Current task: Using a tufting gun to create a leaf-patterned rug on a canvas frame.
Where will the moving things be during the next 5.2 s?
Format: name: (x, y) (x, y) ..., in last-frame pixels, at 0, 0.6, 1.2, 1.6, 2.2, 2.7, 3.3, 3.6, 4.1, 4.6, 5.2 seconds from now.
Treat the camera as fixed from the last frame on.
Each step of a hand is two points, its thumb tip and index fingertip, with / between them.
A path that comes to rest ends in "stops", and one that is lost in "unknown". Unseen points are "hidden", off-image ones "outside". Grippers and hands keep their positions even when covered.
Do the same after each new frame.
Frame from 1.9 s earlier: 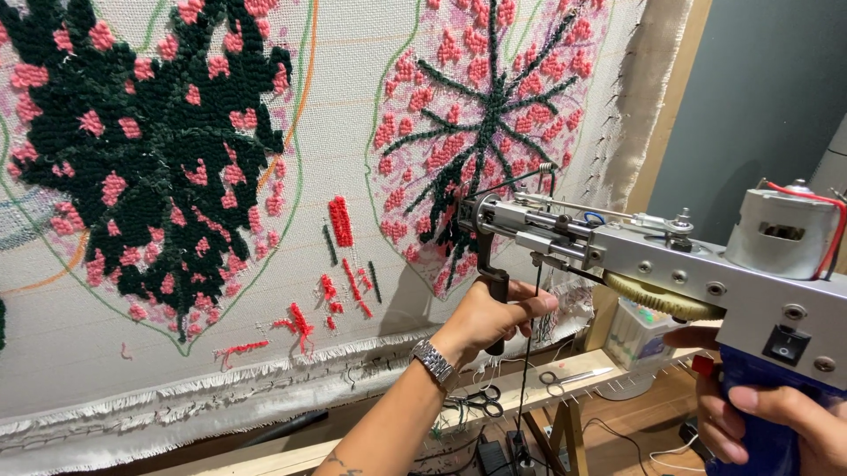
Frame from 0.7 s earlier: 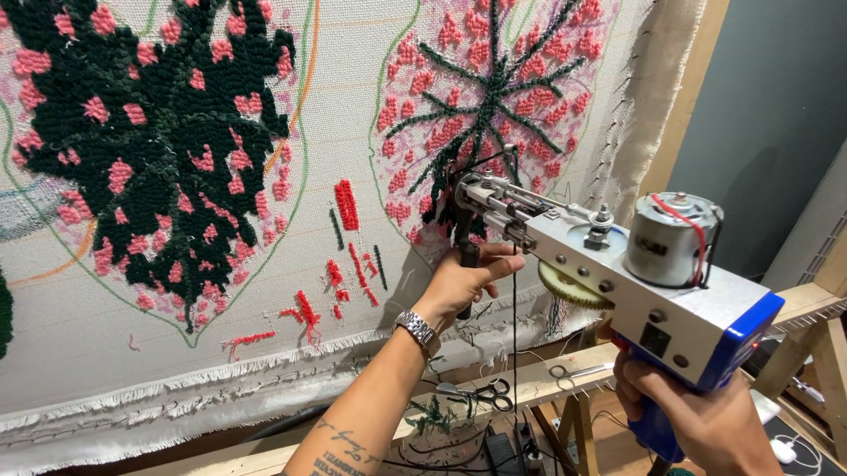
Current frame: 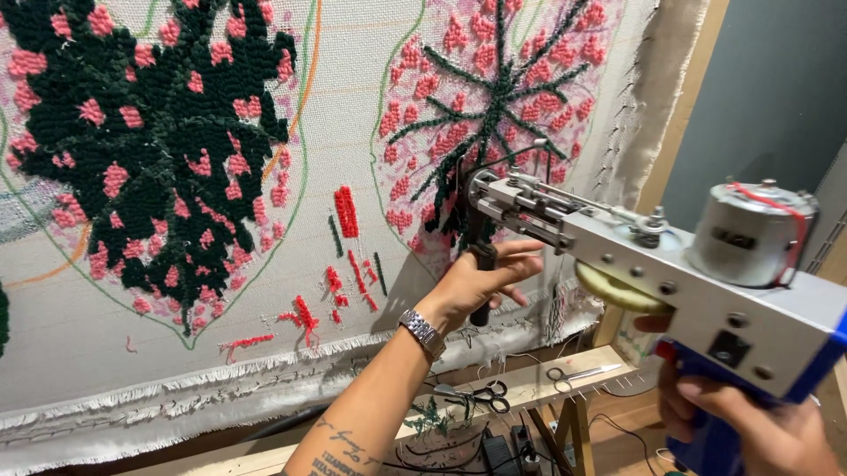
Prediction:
silver and blue tufting gun: (655, 280) (735, 285) (761, 256) (754, 251) (740, 256) (740, 254) (718, 286) (693, 289) (701, 292) (706, 287) (703, 277)
left hand: (533, 266)/(537, 249) (587, 296)/(602, 296) (471, 212)/(448, 206) (443, 203)/(441, 203) (448, 201)/(447, 194) (444, 223)/(438, 209) (539, 306)/(544, 275) (526, 316)/(542, 305) (540, 324)/(540, 324) (547, 318)/(551, 307) (542, 305)/(538, 303)
right hand: (689, 391)/(678, 347) outside/(782, 352) (820, 399)/(820, 433) (811, 394)/(807, 431) (799, 398)/(794, 431) (803, 391)/(791, 420) (795, 396)/(757, 407) (767, 395)/(696, 361) (768, 382)/(697, 363) unknown

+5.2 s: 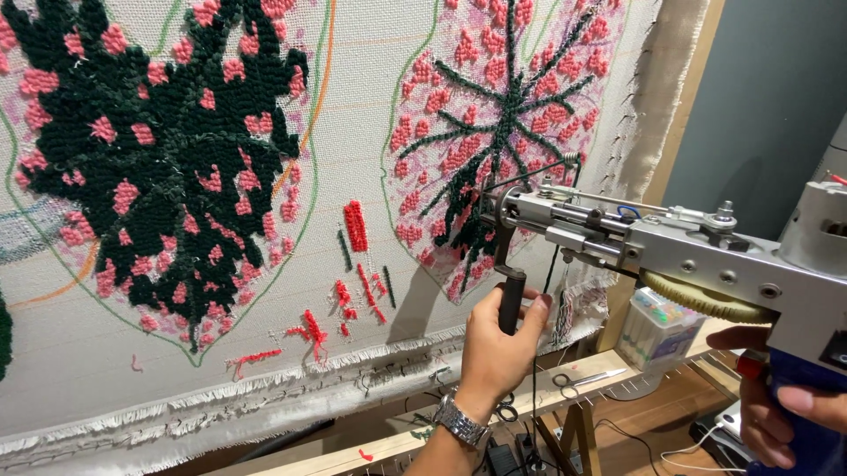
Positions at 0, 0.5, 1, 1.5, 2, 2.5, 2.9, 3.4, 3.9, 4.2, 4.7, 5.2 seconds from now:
silver and blue tufting gun: (701, 271) (686, 271) (656, 278) (658, 272) (665, 272) (724, 272) (718, 270) (725, 267) (707, 268) (680, 269) (647, 270) (670, 264)
left hand: (547, 302)/(542, 300) (534, 297)/(533, 303) (491, 269)/(501, 283) (483, 266)/(485, 287) (490, 260)/(494, 276) (589, 281)/(591, 262) (598, 285)/(598, 292) (595, 286)/(597, 289) (580, 284)/(578, 293) (567, 269)/(564, 277) (549, 254)/(543, 254) (557, 254)/(549, 245)
right hand: (783, 386)/(719, 340) (757, 395)/(721, 355) (673, 382)/(663, 348) (680, 379)/(655, 353) (688, 384)/(673, 335) (797, 412)/(747, 358) (794, 412)/(749, 362) (797, 404)/(737, 353) (767, 392)/(721, 365) (719, 388)/(698, 352) (669, 373)/(653, 343) (702, 376)/(679, 337)

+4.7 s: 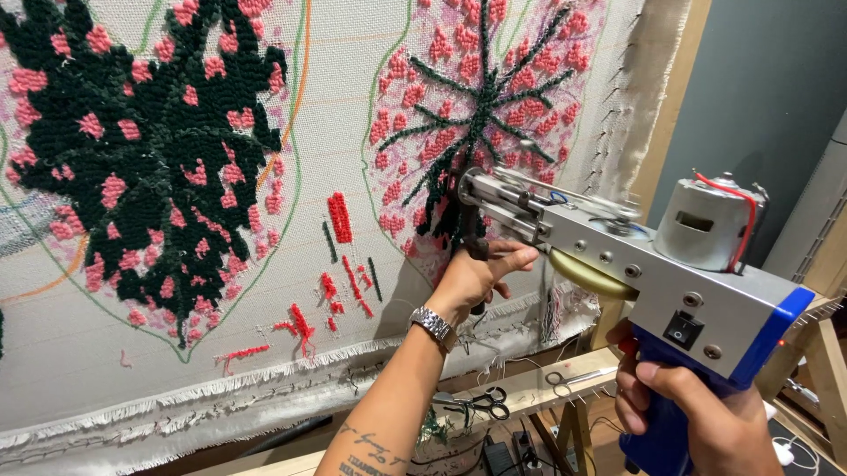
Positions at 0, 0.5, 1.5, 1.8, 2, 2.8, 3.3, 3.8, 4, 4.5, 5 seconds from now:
silver and blue tufting gun: (629, 270) (651, 264) (709, 259) (693, 261) (678, 260) (633, 262) (697, 257) (733, 255) (697, 261) (702, 259) (717, 268)
left hand: (533, 254)/(530, 254) (540, 254)/(535, 246) (583, 284)/(586, 283) (571, 277)/(570, 274) (566, 271)/(564, 271) (536, 238)/(534, 236) (570, 266)/(581, 245) (593, 279)/(592, 286) (571, 289)/(562, 295) (569, 298)/(556, 303) (559, 280)/(576, 276)
right hand: (647, 371)/(635, 342) (681, 374)/(662, 336) (779, 397)/(725, 355) (752, 388)/(711, 365) (725, 381)/(697, 357) (644, 365)/(632, 329) (756, 392)/(721, 375) (800, 395)/(726, 343) (766, 389)/(716, 367) (783, 385)/(721, 368) (759, 369)/(715, 356)

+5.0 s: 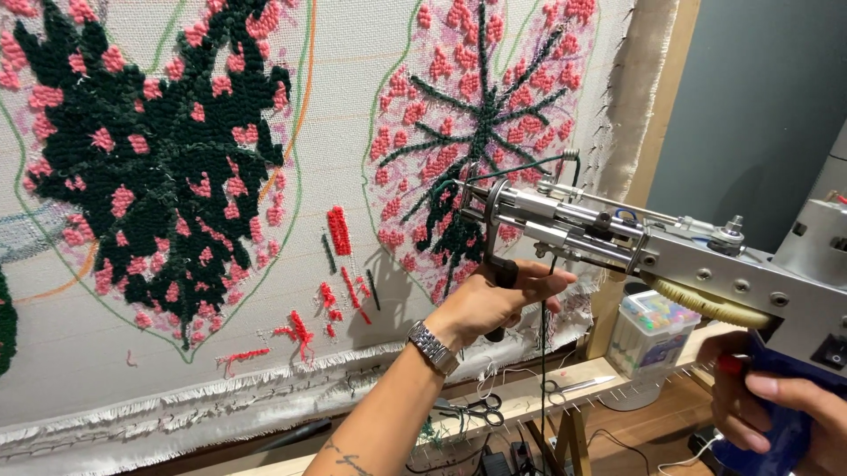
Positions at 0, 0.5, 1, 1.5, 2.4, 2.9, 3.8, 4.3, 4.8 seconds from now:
silver and blue tufting gun: (708, 275) (713, 269) (706, 276) (704, 276) (692, 264) (684, 261) (631, 262) (640, 259) (694, 260)
left hand: (552, 285)/(569, 281) (546, 290)/(574, 280) (560, 290)/(573, 282) (564, 284)/(574, 286) (558, 268)/(571, 274) (554, 260)/(562, 268) (532, 241)/(531, 247) (532, 231)/(534, 234) (566, 264)/(584, 248)
right hand: (751, 376)/(710, 364) (769, 375)/(714, 353) (774, 386)/(721, 365) (769, 389)/(716, 365) (751, 373)/(712, 363) (726, 369)/(700, 364) (630, 354)/(617, 329) (641, 354)/(626, 334) (741, 387)/(715, 373)

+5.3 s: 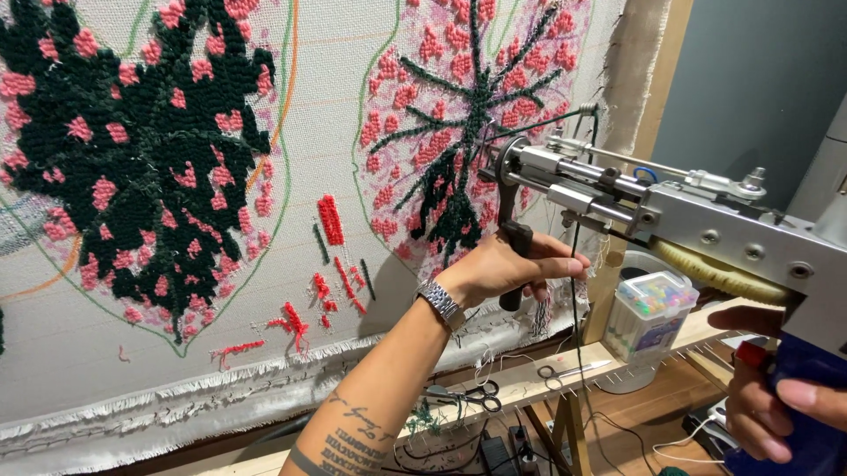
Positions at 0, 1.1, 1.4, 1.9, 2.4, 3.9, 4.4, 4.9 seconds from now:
silver and blue tufting gun: (717, 243) (620, 258) (619, 255) (639, 246) (682, 240) (732, 235) (727, 232) (723, 235)
left hand: (574, 267)/(580, 266) (522, 246)/(520, 249) (509, 242)/(505, 246) (516, 231)/(516, 232) (551, 244)/(555, 220) (444, 165)/(443, 163) (452, 189)/(442, 174) (425, 174)/(426, 177)
right hand: (784, 382)/(715, 333) (626, 360)/(622, 327) (621, 352)/(611, 331) (636, 348)/(616, 326) (730, 376)/(714, 391) (796, 384)/(788, 406) (786, 374)/(765, 405) (791, 373)/(727, 324)

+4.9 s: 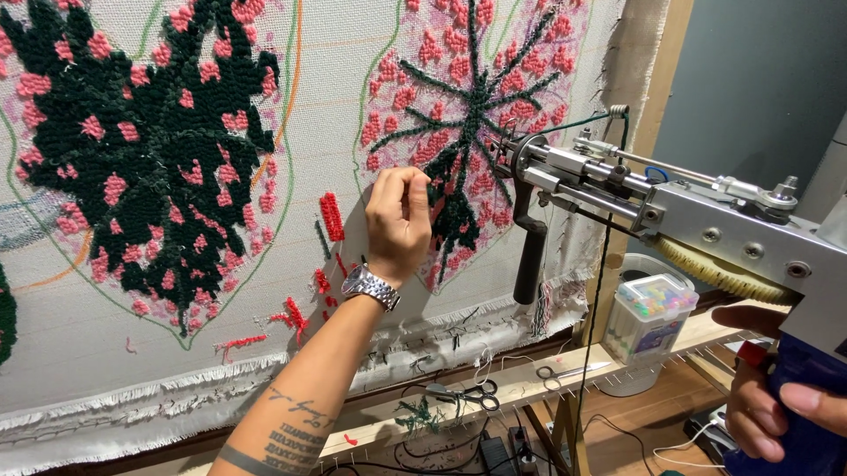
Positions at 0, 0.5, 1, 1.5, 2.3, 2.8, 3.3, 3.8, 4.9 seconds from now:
silver and blue tufting gun: (721, 241) (710, 246) (717, 247) (716, 249) (716, 247) (720, 248) (692, 278) (686, 302) (672, 296)
left hand: (422, 178)/(424, 180) (454, 168)/(446, 158) (426, 178)/(431, 181) (446, 227)/(436, 202) (438, 219)/(429, 217) (435, 234)/(416, 210) (502, 286)/(505, 268) (519, 308)/(539, 298) (522, 322)/(522, 319)
right hand: (788, 379)/(725, 329) (777, 381)/(740, 376) (783, 384)/(743, 380) (779, 390)/(764, 415) (783, 387)/(763, 411) (791, 386)/(729, 330) (782, 385)/(743, 402) (725, 373)/(693, 367) (718, 374)/(690, 371)

